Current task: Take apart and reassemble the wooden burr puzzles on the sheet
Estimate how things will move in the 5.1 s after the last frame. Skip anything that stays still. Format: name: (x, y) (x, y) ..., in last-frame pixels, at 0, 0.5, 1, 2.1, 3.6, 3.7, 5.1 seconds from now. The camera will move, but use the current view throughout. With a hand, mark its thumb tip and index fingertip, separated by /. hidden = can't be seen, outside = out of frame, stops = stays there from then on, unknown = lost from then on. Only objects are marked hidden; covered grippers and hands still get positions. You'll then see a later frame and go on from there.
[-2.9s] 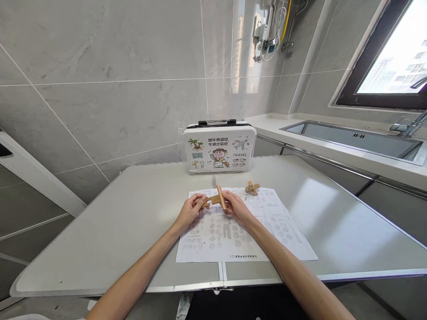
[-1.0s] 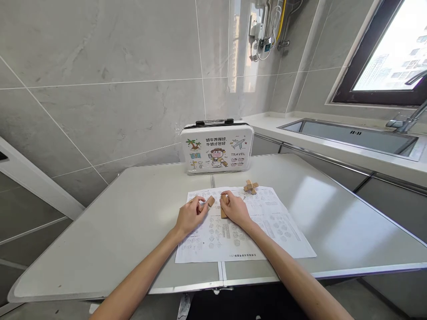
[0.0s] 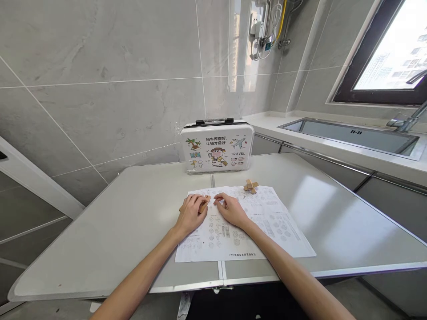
flat brown wooden puzzle pieces: (204, 201) (199, 199) (180, 205) (183, 202) stops
light wooden burr puzzle: (251, 187) (251, 187) (251, 185) (212, 196) (208, 203) stops
left hand: (207, 207)/(209, 202) (201, 203)/(202, 200) (201, 204)/(203, 200) (211, 207)/(208, 199) (214, 212)/(210, 197) stops
right hand: (218, 203)/(215, 201) (232, 188)/(235, 188) (241, 187)/(251, 182) (216, 197)/(217, 201) (214, 200)/(215, 203) stops

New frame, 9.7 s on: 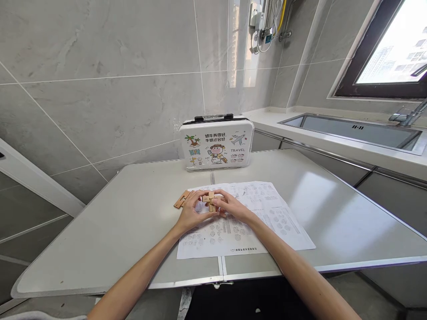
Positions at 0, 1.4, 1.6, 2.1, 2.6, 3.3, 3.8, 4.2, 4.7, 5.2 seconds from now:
light wooden burr puzzle: (210, 201) (211, 202) (209, 200) (209, 200) (210, 200) (210, 200) (208, 197) (205, 193) (208, 201) (211, 203)
left hand: (217, 212)/(211, 193) (217, 214)/(211, 193) (216, 212)/(209, 193) (216, 211)/(208, 193) (217, 212)/(210, 193) (216, 212)/(210, 192) (214, 208)/(206, 189) (209, 201)/(201, 185) (215, 209)/(208, 191) (215, 210)/(207, 198)
right hand: (211, 200)/(209, 196) (215, 194)/(220, 202) (215, 195)/(217, 199) (215, 195)/(215, 197) (216, 193)/(216, 199) (215, 193)/(215, 199) (216, 194)/(213, 194) (211, 210)/(211, 197) (215, 196)/(215, 200) (228, 188)/(229, 192)

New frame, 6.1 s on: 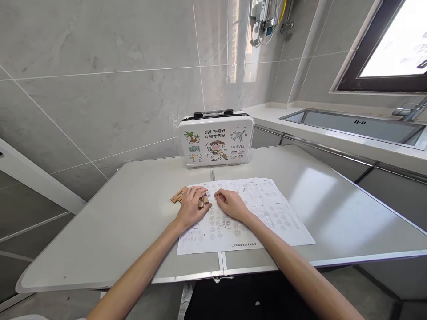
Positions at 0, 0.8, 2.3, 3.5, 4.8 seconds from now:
left hand: (210, 204)/(210, 192) (211, 204)/(214, 202) (167, 185)/(167, 184) (180, 187)/(180, 188) (188, 194)/(179, 194)

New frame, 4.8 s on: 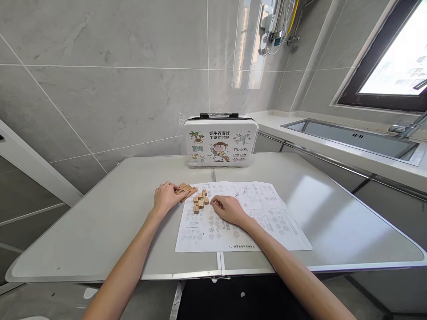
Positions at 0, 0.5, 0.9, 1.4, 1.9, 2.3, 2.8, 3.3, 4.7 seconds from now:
flat brown wooden puzzle pieces: (186, 191) (185, 191) (184, 190) (184, 191) (188, 185) (211, 193) (211, 201) (217, 177) (204, 172)
notched brown wooden slat: hidden hidden hidden hidden hidden (221, 183) (225, 182) (231, 181) (216, 186)
right hand: (215, 204)/(213, 207) (216, 204)/(212, 207) (215, 203)/(212, 206) (215, 203)/(212, 205) (214, 198)/(211, 201) (220, 182)/(221, 188) (227, 178)/(229, 186) (233, 175)/(229, 181) (217, 185)/(218, 194)

